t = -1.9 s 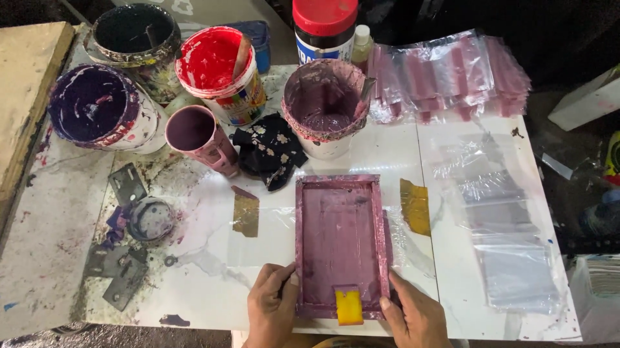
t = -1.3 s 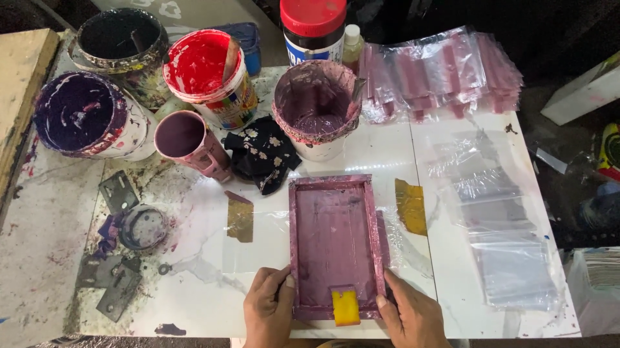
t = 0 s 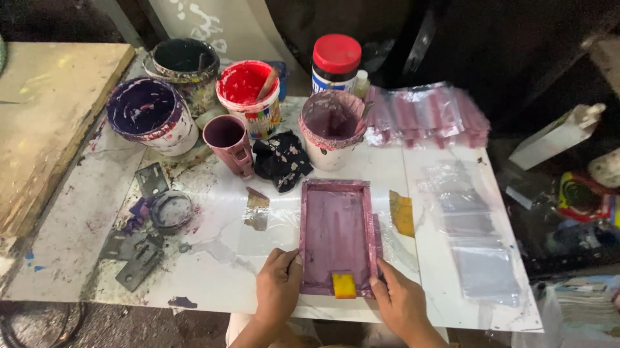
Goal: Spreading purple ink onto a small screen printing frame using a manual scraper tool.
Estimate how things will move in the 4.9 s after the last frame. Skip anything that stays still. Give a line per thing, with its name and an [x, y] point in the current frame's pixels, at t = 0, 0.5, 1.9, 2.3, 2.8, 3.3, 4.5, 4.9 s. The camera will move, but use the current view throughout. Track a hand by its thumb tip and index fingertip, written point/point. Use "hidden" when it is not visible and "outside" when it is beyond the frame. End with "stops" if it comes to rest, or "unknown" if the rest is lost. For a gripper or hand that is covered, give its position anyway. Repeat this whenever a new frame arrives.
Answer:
left hand: [296, 259]/[301, 253] [297, 259]/[303, 255] [298, 258]/[303, 249] [298, 258]/[302, 248] [298, 257]/[304, 253] [299, 258]/[301, 249] [300, 254]/[302, 237] [322, 282]/[304, 241]
right hand: [374, 280]/[377, 258] [374, 277]/[378, 256] [373, 276]/[377, 254] [373, 276]/[378, 254] [373, 275]/[378, 254] [371, 276]/[377, 253] [362, 283]/[367, 254] [341, 276]/[339, 267]

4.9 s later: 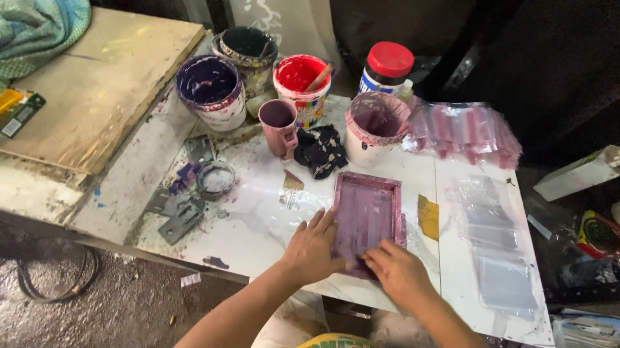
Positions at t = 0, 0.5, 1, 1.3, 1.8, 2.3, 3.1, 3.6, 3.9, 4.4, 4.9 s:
small yellow scraper: [366, 261] [366, 261] [370, 189] [368, 194] [371, 195] [379, 199] [352, 185] [369, 262] [381, 195] [360, 194] [369, 187]
left hand: [350, 263]/[336, 224] [347, 276]/[336, 227] [349, 274]/[337, 225] [348, 273]/[337, 225] [350, 273]/[337, 225] [340, 267]/[336, 226] [343, 269]/[336, 226] [349, 273]/[336, 225] [342, 267]/[335, 227] stops
right hand: [367, 262]/[365, 254] [380, 258]/[375, 264] [375, 190]/[370, 190] [374, 191]/[369, 197] [377, 194]/[374, 196] [379, 203]/[384, 203] [353, 184]/[355, 188] [385, 259]/[375, 265] [382, 198]/[383, 197] [364, 195]/[366, 195] [373, 190]/[373, 188]

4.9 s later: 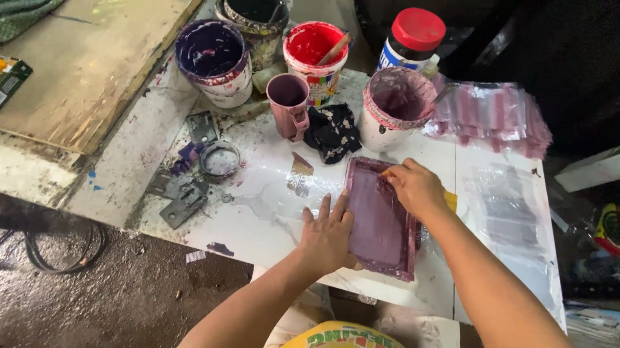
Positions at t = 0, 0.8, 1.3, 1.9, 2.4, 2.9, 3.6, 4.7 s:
small yellow scraper: [386, 176] [381, 197] [386, 207] [383, 175] [375, 241] [385, 195] [380, 186] [383, 184]
right hand: [390, 179]/[389, 177] [381, 202]/[381, 204] [389, 212]/[391, 209] [387, 178]/[388, 176] [380, 247]/[377, 246] [386, 199]/[387, 198] [383, 189]/[383, 188] [384, 187]/[382, 187]

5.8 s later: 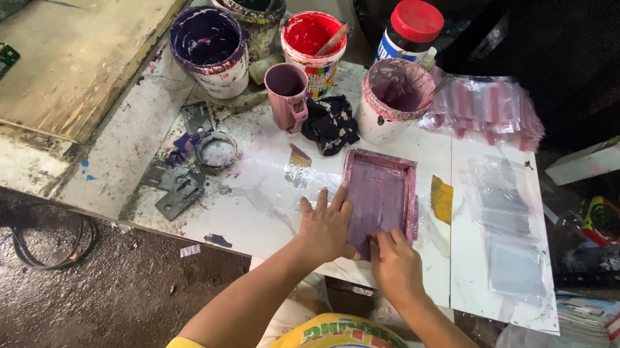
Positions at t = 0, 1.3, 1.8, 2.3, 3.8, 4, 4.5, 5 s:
small yellow scraper: [374, 239] [376, 177] [376, 224] [379, 183] [385, 173] [377, 167] [370, 223] [384, 195]
right hand: [374, 242]/[374, 239] [378, 181]/[378, 180] [381, 223]/[379, 222] [382, 184]/[381, 184] [387, 177]/[386, 175] [380, 172]/[379, 169] [378, 226]/[377, 231] [387, 200]/[388, 197]

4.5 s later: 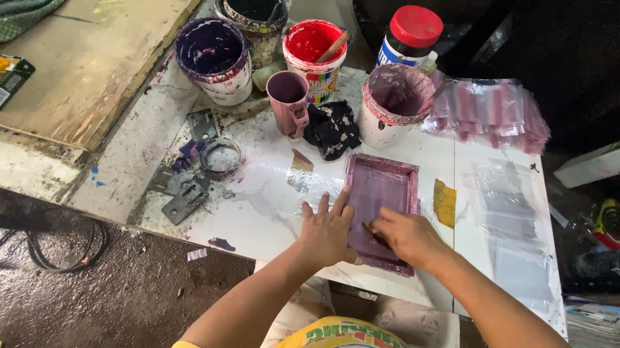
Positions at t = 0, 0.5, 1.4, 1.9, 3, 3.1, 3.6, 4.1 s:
small yellow scraper: [371, 227] [386, 199] [383, 172] [375, 243] [383, 172] [382, 178] [384, 213] [381, 187]
right hand: [379, 230]/[379, 235] [388, 204]/[389, 201] [384, 178]/[384, 175] [388, 245]/[376, 240] [386, 176]/[385, 175] [385, 182]/[382, 183] [385, 220]/[386, 216] [382, 191]/[384, 188]

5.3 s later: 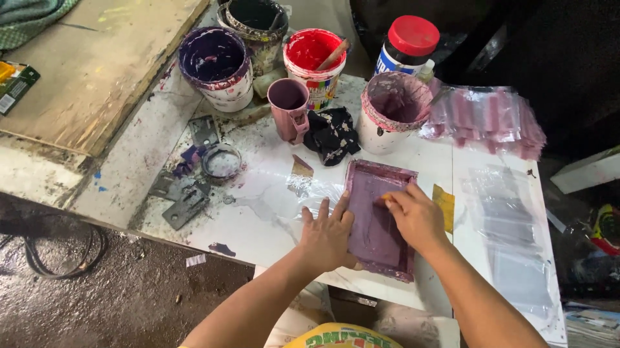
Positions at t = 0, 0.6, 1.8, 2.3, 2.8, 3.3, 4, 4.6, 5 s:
small yellow scraper: [384, 199] [384, 186] [391, 190] [381, 190] [382, 196] [385, 211] [379, 187] [375, 245] [388, 200]
right hand: [387, 204]/[387, 199] [386, 190]/[387, 188] [390, 194]/[390, 192] [383, 194]/[383, 193] [383, 201]/[383, 200] [387, 217]/[388, 214] [383, 188]/[383, 187] [385, 246]/[379, 248] [389, 206]/[390, 203]

